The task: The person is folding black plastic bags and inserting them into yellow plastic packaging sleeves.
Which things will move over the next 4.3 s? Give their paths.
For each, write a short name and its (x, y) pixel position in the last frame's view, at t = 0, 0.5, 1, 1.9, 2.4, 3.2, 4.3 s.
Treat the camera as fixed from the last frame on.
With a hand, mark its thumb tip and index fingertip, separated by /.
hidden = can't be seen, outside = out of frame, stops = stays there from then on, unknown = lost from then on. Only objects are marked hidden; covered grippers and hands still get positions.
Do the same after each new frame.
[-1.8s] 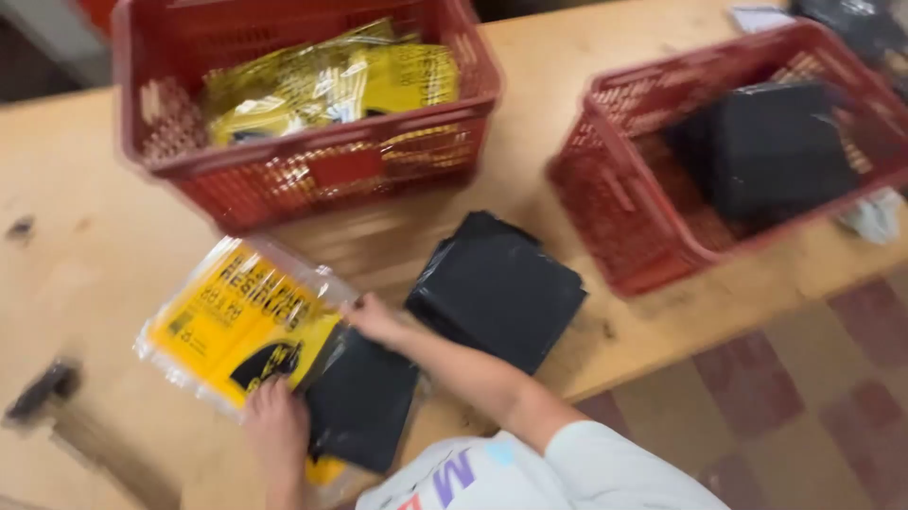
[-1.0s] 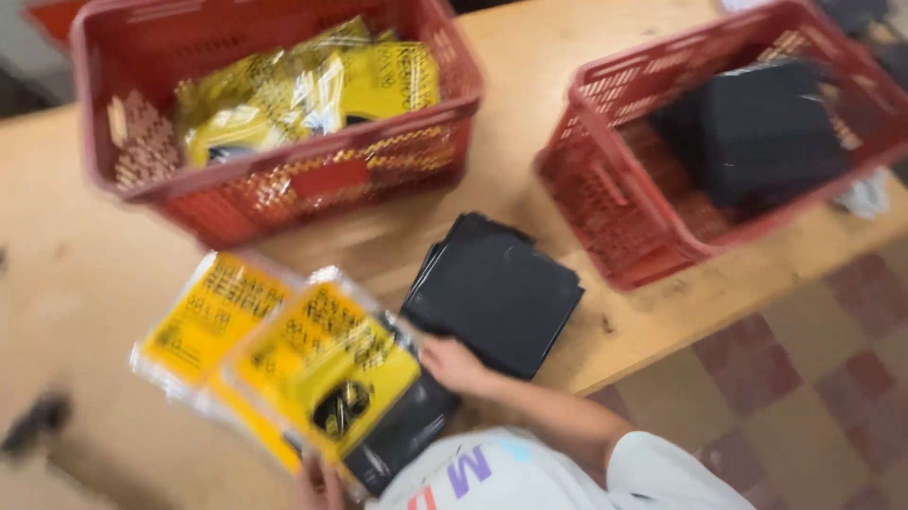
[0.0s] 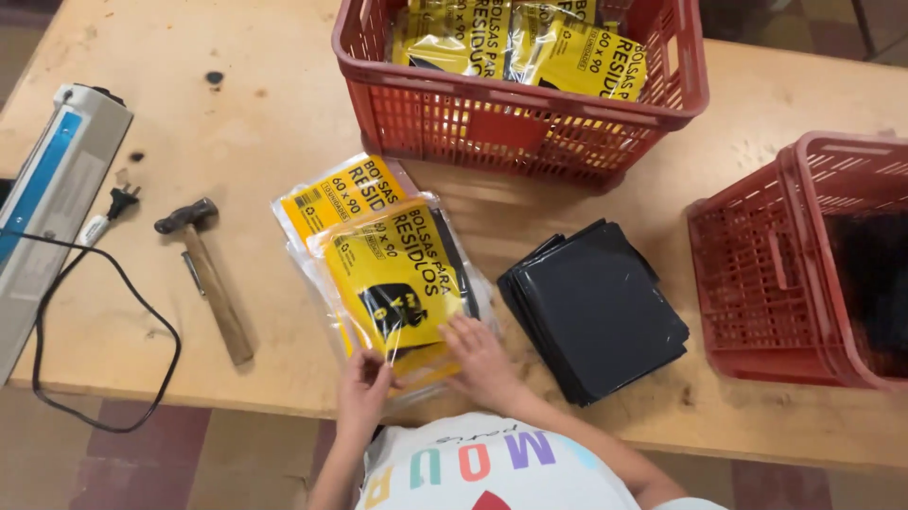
yellow packaging sleeve: (394, 290) (399, 265) (414, 189) (442, 38) stops
folded black plastic bag: (409, 297) (408, 272) hidden hidden hidden hidden hidden
yellow packaging sleeve: hidden (408, 329) (408, 329) (397, 263) (397, 268) (360, 277) (363, 258)
folded black plastic bag: (599, 310) (599, 310) (599, 310) (599, 310) (599, 306) (506, 317) (473, 358)
left hand: (385, 363)/(381, 363) (416, 377)/(413, 378) (435, 376)/(423, 336) (461, 329)/(454, 308) (442, 325)/(450, 328) (404, 320)/(401, 310) (407, 296)/(408, 296)
right hand: (450, 370)/(444, 324) (458, 228)/(458, 234) unknown

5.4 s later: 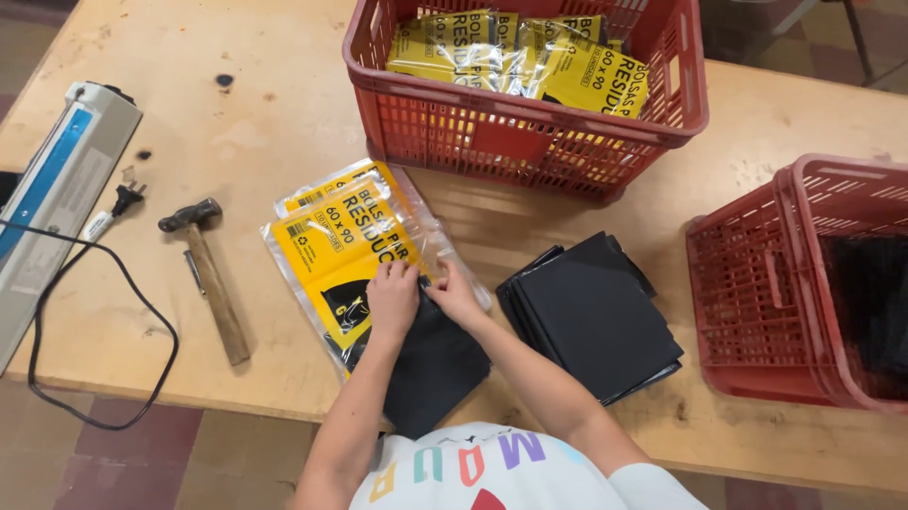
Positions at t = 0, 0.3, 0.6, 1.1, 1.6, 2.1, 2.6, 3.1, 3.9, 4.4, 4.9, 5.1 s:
yellow packaging sleeve: (355, 259) (356, 260) (384, 264) (426, 321) (372, 310) outside (519, 65) stops
folded black plastic bag: (426, 361) (429, 358) (420, 364) (433, 357) (461, 234) (514, 5) hidden hidden hidden hidden hidden hidden
yellow packaging sleeve: hidden hidden hidden (432, 358) (432, 358) (432, 358) (395, 280) (384, 257) stops
folded black plastic bag: (593, 317) (593, 317) (593, 317) (593, 317) (593, 317) (593, 317) (593, 317) (593, 317) (613, 306) (570, 317) (542, 347) (532, 342)
left hand: (414, 275)/(415, 269) (414, 304)/(420, 301) (341, 355)/(338, 343) (369, 372)/(370, 370) (412, 328)/(418, 332) (447, 383)/(450, 361) (429, 321)/(412, 281) (407, 286)/(386, 256) (444, 329)/(441, 319) (466, 303)/(458, 298) (449, 321)/(457, 311) (410, 327)/(406, 315)
right hand: (426, 289)/(437, 261) (441, 274)/(441, 270) (458, 303)/(467, 314) (494, 341)/(492, 350) (423, 296)/(413, 281) outside (527, 306)/(537, 275) (548, 334)/(556, 307) (564, 340)/(562, 312) (487, 375)/(479, 372) (538, 332)/(534, 317) (556, 331)/(567, 314)

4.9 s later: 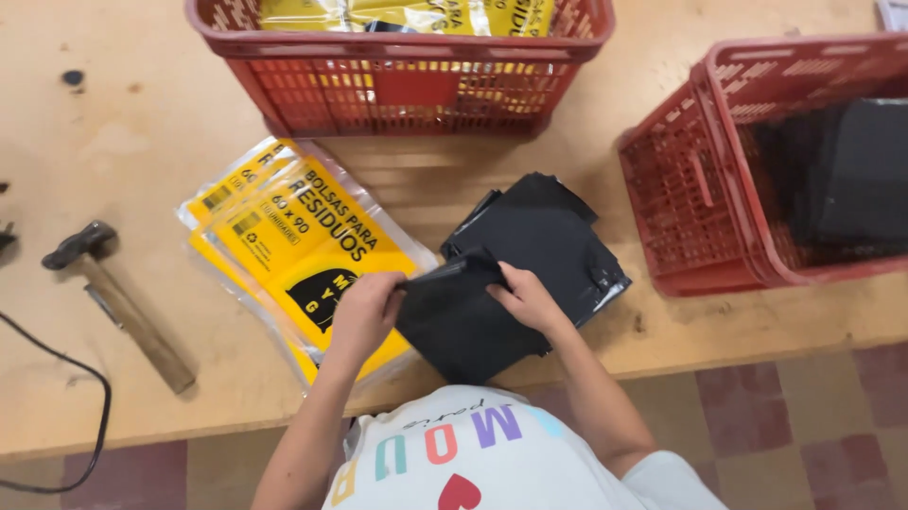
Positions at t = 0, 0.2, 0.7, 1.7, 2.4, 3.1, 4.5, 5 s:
yellow packaging sleeve: (309, 255) (310, 246) (300, 224) (307, 227) (297, 230) (338, 258) (318, 304) (358, 91)
folded black plastic bag: (465, 319) (472, 306) (452, 315) (395, 324) (371, 336) (358, 355) (266, 343) (340, 114)
yellow packaging sleeve: hidden hidden hidden hidden hidden hidden (364, 370) (379, 307)
left hand: (397, 296)/(403, 284) (362, 310)/(354, 299) (355, 279)/(349, 275) (368, 266)/(354, 254) (359, 275)/(344, 258) (308, 359)/(300, 349) (353, 351)/(332, 332) (354, 406)/(360, 404)
right hand: (492, 285)/(485, 271) (510, 278)/(518, 259) (502, 287)/(500, 255) (439, 288)/(436, 276) (388, 236)/(398, 236) (425, 303)/(430, 308) (354, 286)/(368, 288) (393, 18)/(420, 52)

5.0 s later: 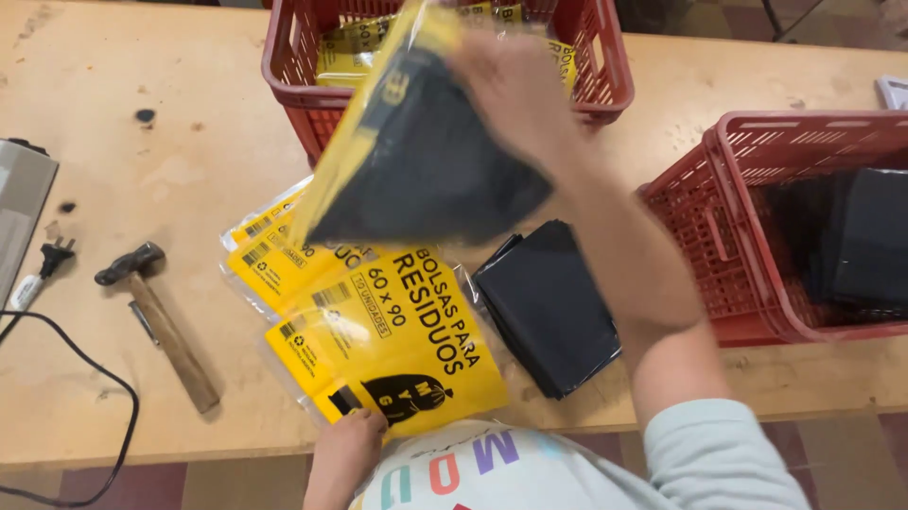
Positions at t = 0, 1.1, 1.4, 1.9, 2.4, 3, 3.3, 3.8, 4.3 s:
yellow packaging sleeve: (404, 142) (495, 77) stops
yellow packaging sleeve: (404, 340) (401, 358) (380, 357) (383, 349) (366, 322) (334, 284) stops
folded black plastic bag: (553, 305) (553, 305) (553, 305) (557, 296) (563, 296) (461, 337) (463, 341) (416, 296) (414, 335)
left hand: (374, 438)/(379, 436) (349, 342)/(326, 345) (309, 356)/(269, 358) (321, 338)/(282, 323) (292, 284)/(279, 281) (414, 308)/(406, 292) (418, 309)/(417, 303) (445, 357)/(445, 361) (369, 369)/(368, 352)
right hand: (449, 87)/(469, 114) (478, 330)/(477, 309) (508, 328)/(513, 293) (522, 323)/(521, 307) (520, 319)/(518, 304) (453, 361)/(449, 336) (508, 334)/(509, 314) (506, 294)/(454, 302) (438, 318)/(440, 310)

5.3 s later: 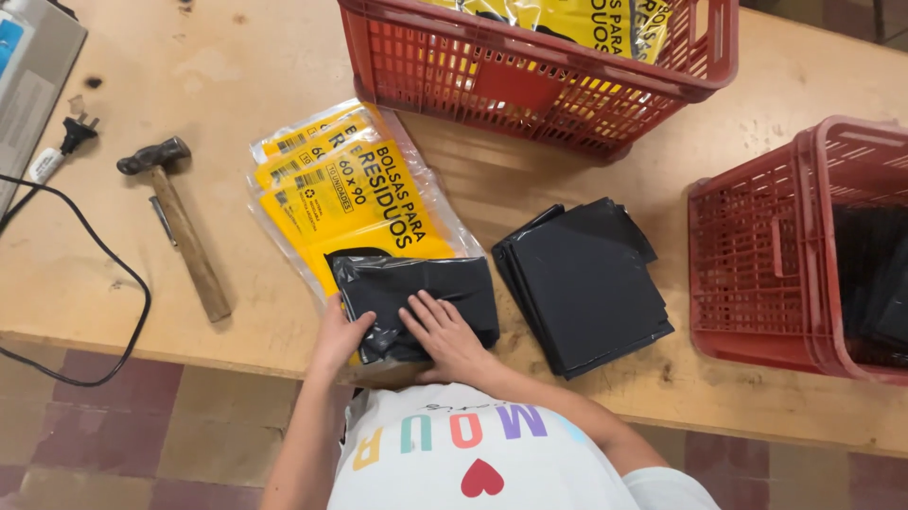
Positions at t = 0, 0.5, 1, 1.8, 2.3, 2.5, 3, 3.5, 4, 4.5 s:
yellow packaging sleeve: (366, 220) (357, 224) (357, 203) (358, 200) (362, 203) (361, 203) (358, 196) stops
folded black plastic bag: (418, 305) (507, 271) (478, 311) (484, 313) (472, 313) (476, 308) (455, 309) (442, 297) (428, 316) (426, 320)
left hand: (376, 309)/(353, 292) (386, 307)/(384, 290) (392, 245)/(392, 248) (399, 253)/(398, 257) (404, 240)/(399, 247) (402, 248)/(399, 247) (395, 250)/(397, 239) (396, 247)/(394, 236) (408, 235)/(411, 231) (406, 234)/(411, 231)
right hand: (420, 373)/(401, 312) (534, 268)/(533, 269) (497, 296)/(499, 296) (504, 300)/(507, 301) (489, 298)/(492, 300) (491, 291)/(495, 294) (463, 293)/(466, 294) (457, 250)/(455, 240) (432, 249)/(433, 223) (434, 255)/(415, 230)

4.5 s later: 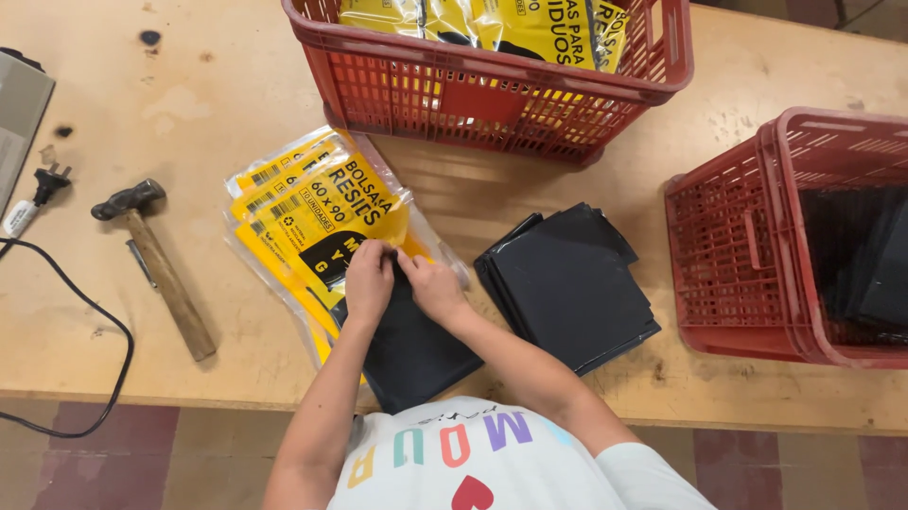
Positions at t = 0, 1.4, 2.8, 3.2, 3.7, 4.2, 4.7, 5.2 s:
yellow packaging sleeve: (333, 221) (336, 232) (511, 12) (565, 35) stops
yellow packaging sleeve: hidden hidden (338, 249) (338, 249) (338, 249) (338, 249) (336, 244) (338, 225)
folded black plastic bag: (573, 288) (573, 288) (573, 288) (573, 288) (568, 282) (496, 315) (532, 296) (514, 316)
left hand: (385, 255)/(390, 252) (331, 319)/(328, 307) (381, 394)/(376, 387) (407, 334)/(403, 316) (434, 305)/(443, 306) (460, 340)/(467, 332) (386, 324)/(384, 306) (381, 286)/(375, 285)
right hand: (416, 274)/(394, 251) (433, 252)/(435, 249) outside (514, 277)/(520, 253) (514, 320)/(515, 321) (518, 301)/(488, 306) (551, 288)/(564, 283) (533, 308)/(541, 296)

